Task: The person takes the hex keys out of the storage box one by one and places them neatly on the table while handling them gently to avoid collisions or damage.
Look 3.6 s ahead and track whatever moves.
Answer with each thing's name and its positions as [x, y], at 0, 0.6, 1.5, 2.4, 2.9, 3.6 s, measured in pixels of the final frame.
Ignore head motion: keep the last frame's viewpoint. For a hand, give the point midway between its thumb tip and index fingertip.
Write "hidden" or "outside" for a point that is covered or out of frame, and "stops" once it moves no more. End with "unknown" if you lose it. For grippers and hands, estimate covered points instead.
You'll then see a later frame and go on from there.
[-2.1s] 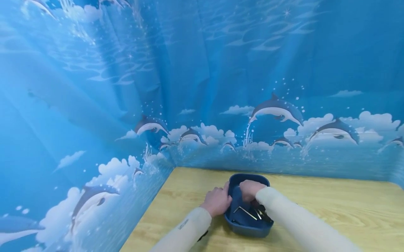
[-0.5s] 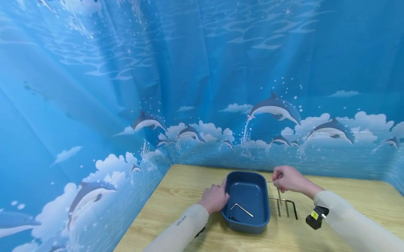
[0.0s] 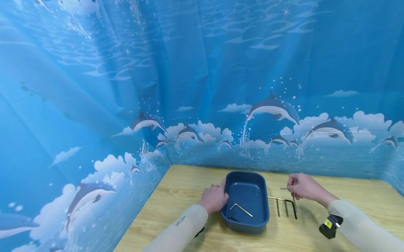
silver hex key: [293, 197] [306, 206] [308, 212] [304, 211] stops
right hand: [289, 191] [302, 198] [301, 201] stops

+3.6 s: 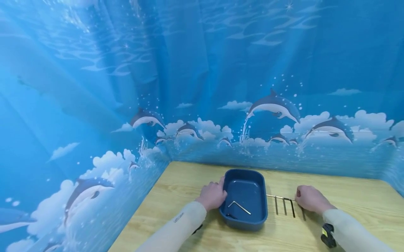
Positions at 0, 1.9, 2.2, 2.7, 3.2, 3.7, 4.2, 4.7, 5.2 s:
silver hex key: [240, 206] [240, 206] [240, 206] [241, 205] [243, 203] [244, 201] [249, 197] [262, 191] [286, 196]
right hand: [297, 199] [240, 186] unknown

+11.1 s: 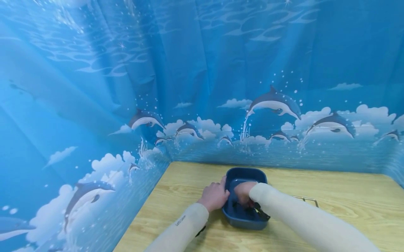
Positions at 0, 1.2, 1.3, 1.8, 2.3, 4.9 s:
black hex key: hidden hidden hidden [257, 191] [276, 190] hidden
right hand: [244, 204] [238, 197] [239, 196] [252, 185] [271, 182] unknown

